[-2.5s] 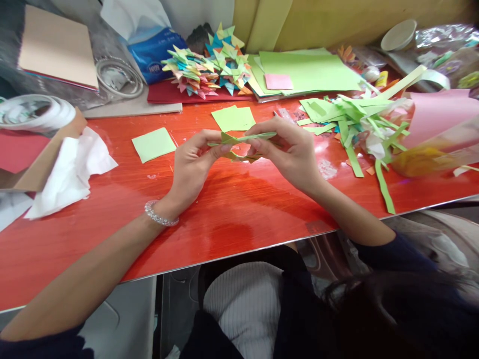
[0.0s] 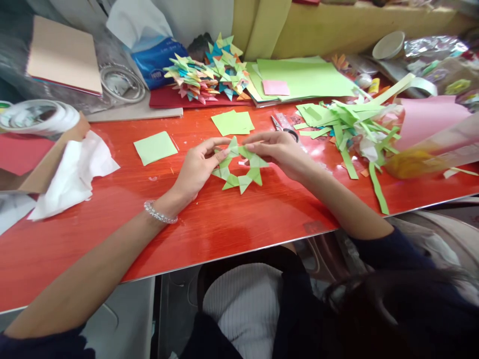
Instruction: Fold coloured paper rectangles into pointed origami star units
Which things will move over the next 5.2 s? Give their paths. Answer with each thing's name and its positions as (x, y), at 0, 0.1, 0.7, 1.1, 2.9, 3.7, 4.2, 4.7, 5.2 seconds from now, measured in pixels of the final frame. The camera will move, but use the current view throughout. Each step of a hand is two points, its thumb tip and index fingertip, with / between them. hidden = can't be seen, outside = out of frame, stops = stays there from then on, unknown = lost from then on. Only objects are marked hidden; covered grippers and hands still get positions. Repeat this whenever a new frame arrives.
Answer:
green origami star ring: (239, 166) (238, 171) (235, 175) (234, 171) (233, 71) stops
white and pink pencil case: hidden hidden hidden hidden hidden hidden outside hidden (232, 196)
left hand: (230, 152)/(231, 142) (231, 153)/(230, 141) (235, 156)/(234, 151) (234, 151)/(232, 155) (371, 328)/(365, 309) (386, 274)/(400, 268) (410, 313)/(453, 306) unknown
right hand: (246, 145)/(244, 145) (244, 150)/(242, 154) (239, 157)/(238, 154) (237, 156)/(241, 163) (464, 271)/(448, 268) (435, 253)/(454, 235) outside unknown

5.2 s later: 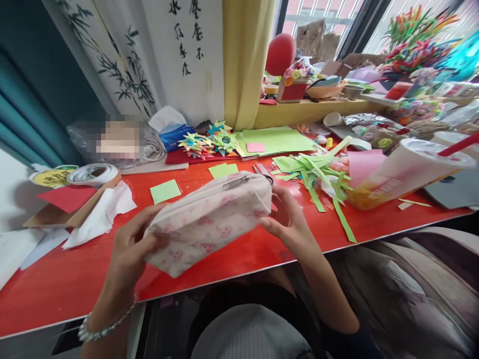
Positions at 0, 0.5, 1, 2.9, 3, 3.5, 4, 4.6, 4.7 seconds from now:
white and pink pencil case: (210, 221) (224, 226) (226, 230) (228, 246) stops
black pen: hidden hidden hidden hidden (272, 212) (267, 233) (282, 236) (279, 244) (279, 242)
left hand: (163, 235)/(171, 209) (222, 240)/(219, 214) (232, 228)/(223, 236) (198, 238)/(208, 228) (206, 236)/(211, 219) (229, 237)/(237, 233) (250, 244)/(250, 253) (240, 229)/(245, 259) (238, 226)/(245, 251)
right hand: (258, 217)/(263, 196) (259, 227)/(257, 221) (267, 234)/(261, 233) unknown

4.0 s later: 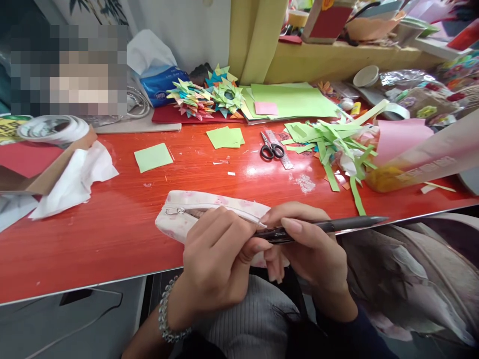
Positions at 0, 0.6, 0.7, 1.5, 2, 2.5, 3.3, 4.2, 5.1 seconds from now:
black pen: (314, 228) (307, 238) (308, 236) (332, 212) (327, 214) (328, 218) (330, 223) (323, 218) (329, 225)
left hand: (263, 234)/(261, 244) (249, 213)/(254, 253) (246, 209)/(254, 241) (199, 179)/(215, 192) (267, 209)/(277, 200) (258, 208)/(272, 202) (258, 211)/(271, 208) (252, 215)/(255, 208) (249, 236)/(257, 229)
right hand: (284, 221)/(266, 225) (277, 227)/(264, 225) (278, 225)/(265, 222) (318, 197)/(321, 204) (305, 200)/(306, 207) (307, 201)/(300, 211) (299, 205)/(286, 208) (293, 203)/(280, 210) (279, 219)/(264, 227)

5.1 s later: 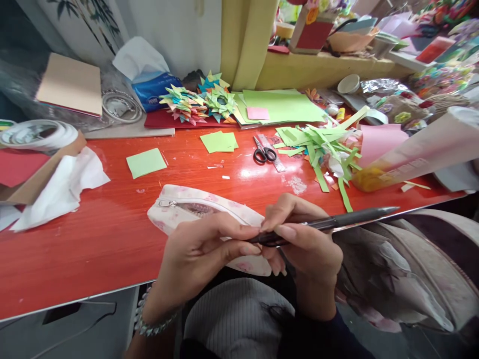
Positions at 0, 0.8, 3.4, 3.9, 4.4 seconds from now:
black pen: (318, 225) (216, 215) hidden hidden hidden
pale pink backpack: (408, 271) (408, 271) hidden (417, 266) (417, 266)
bunch of coloured paper scraps: (320, 145) (320, 145) (320, 145) (320, 145) (317, 132)
large pink paper sheet: (380, 142) (380, 142) (380, 142) (380, 142) (367, 125)
left hand: (245, 239)/(252, 232) (173, 208)/(178, 187) (194, 208)/(187, 197) (341, 266)/(326, 247) (290, 250)/(294, 250)
right hand: (273, 222)/(259, 230) (224, 251)/(238, 222) unknown

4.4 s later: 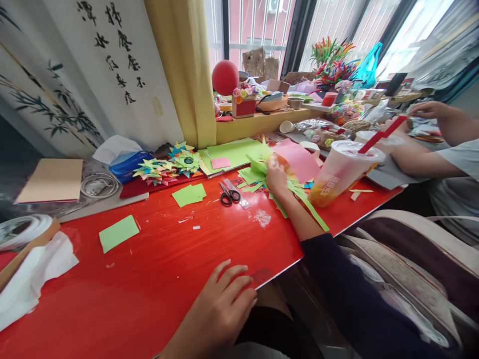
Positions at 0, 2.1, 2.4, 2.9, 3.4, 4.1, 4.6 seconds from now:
bunch of coloured paper scraps: (268, 170) (253, 152) (249, 143) (267, 157) (266, 178) (267, 179) (272, 183)
left hand: (252, 295)/(258, 294) (251, 137)/(251, 136) (245, 129)/(243, 127) (263, 143)/(268, 139) (270, 168)/(271, 163) (261, 158)/(259, 156) unknown
right hand: (272, 172)/(269, 162) (244, 175)/(238, 172) (246, 169)/(242, 169) (271, 171)/(273, 163) (261, 157)/(265, 151) (270, 163)/(267, 151) (241, 170)/(231, 159)

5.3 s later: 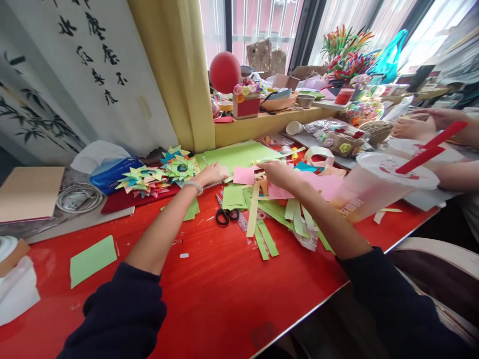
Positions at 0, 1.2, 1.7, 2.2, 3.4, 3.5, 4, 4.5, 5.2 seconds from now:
bunch of coloured paper scraps: (284, 204) (280, 209) (267, 199) stops
stack of large green paper sheets: (238, 158) (238, 158) (230, 158) (228, 159) (227, 164) (227, 164) (227, 165) (227, 166) (226, 159)
right hand: (269, 172)/(256, 168) (266, 192)/(270, 187) (260, 157)/(261, 155) (259, 153)/(261, 150) (253, 158)/(263, 156) (255, 162)/(265, 162) (259, 161)/(264, 163) (257, 159)/(262, 157) (231, 148)/(241, 139)

